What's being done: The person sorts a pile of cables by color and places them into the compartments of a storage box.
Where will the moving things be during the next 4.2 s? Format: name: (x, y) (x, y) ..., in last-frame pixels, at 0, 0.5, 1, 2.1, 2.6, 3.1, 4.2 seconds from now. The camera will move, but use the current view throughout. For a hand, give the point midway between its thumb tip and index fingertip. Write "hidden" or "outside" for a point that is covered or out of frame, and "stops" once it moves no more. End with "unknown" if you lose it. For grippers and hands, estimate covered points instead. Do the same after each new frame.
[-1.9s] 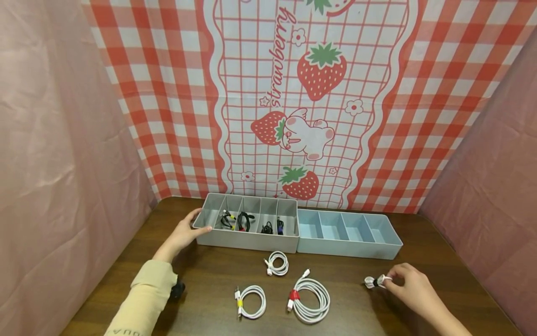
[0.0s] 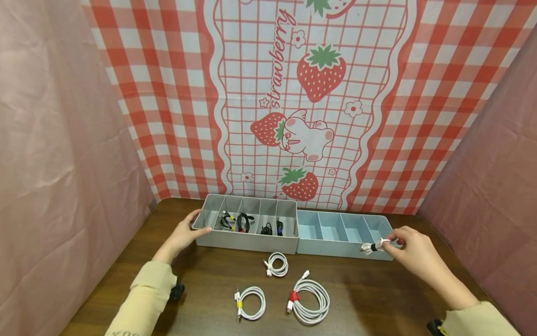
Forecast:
small white cable bundle with black tie: (373, 247) (367, 235) (360, 223) (341, 208) (332, 210) (325, 215) (315, 225)
right hand: (387, 244) (382, 232) (374, 221) (356, 206) (346, 207) (338, 213) (327, 221)

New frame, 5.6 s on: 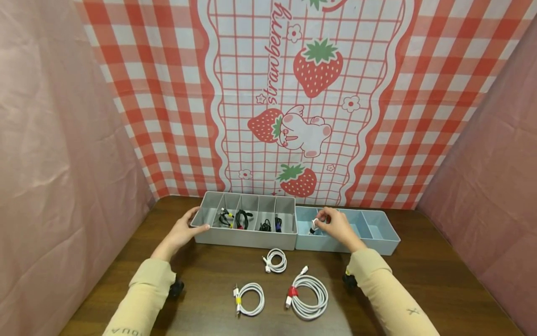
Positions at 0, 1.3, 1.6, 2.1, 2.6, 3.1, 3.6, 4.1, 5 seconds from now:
right hand: (321, 220) (325, 214) (328, 212) (330, 212) (335, 213) (336, 218) (336, 227) (334, 240) (322, 271)

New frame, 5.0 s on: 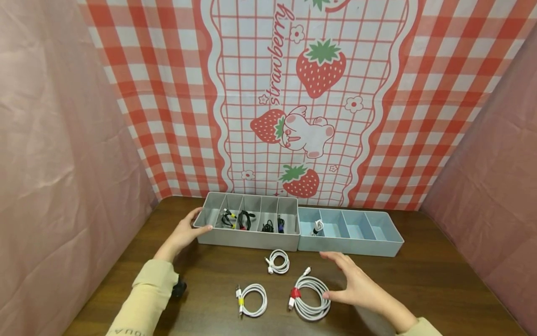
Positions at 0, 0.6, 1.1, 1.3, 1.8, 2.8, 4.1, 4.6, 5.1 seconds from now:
large coiled white cable with red tie: (310, 298) (310, 298) (310, 298) (310, 298) (311, 298) (311, 300) (320, 279) (325, 271) (331, 261)
right hand: (325, 272) (323, 282) (321, 291) (320, 294) (318, 296) (319, 297) (327, 279) (334, 271) (338, 261)

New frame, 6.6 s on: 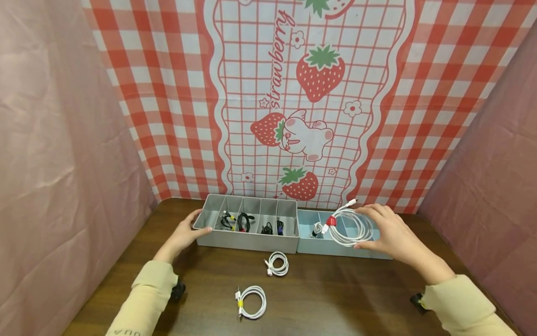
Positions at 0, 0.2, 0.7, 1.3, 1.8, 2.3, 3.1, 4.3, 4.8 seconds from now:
large coiled white cable with red tie: (348, 227) (351, 223) (352, 218) (350, 215) (348, 218) (348, 222) (342, 225) (337, 225) (335, 225)
right hand: (358, 229) (359, 226) (360, 220) (359, 217) (357, 220) (357, 223) (349, 225) (344, 224) (344, 225)

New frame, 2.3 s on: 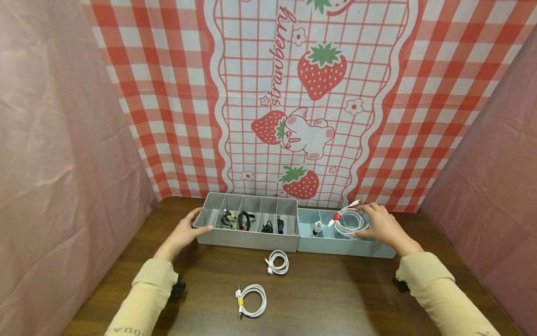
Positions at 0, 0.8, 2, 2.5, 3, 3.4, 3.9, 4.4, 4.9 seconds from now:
large coiled white cable with red tie: (349, 221) (342, 224) (338, 223) stops
right hand: (358, 222) (350, 224) (344, 223) (345, 223) (349, 220) (352, 218) (351, 217) (348, 215) (343, 214)

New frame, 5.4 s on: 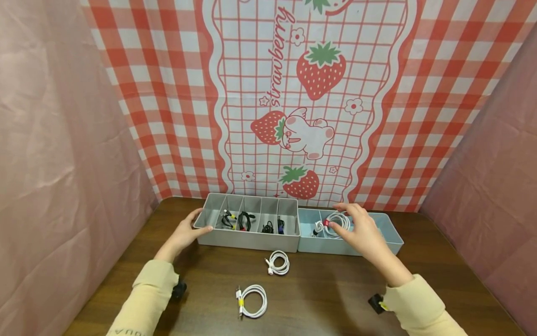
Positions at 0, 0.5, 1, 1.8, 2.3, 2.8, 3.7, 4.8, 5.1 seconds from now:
coiled white cable with yellow tie: (252, 301) (252, 301) (252, 301) (252, 301) (252, 301) (252, 301) (252, 301) (257, 307) (264, 310)
right hand: (336, 215) (325, 220) (314, 224) (289, 243) (277, 255) (267, 268) (263, 284) (267, 294) (271, 295)

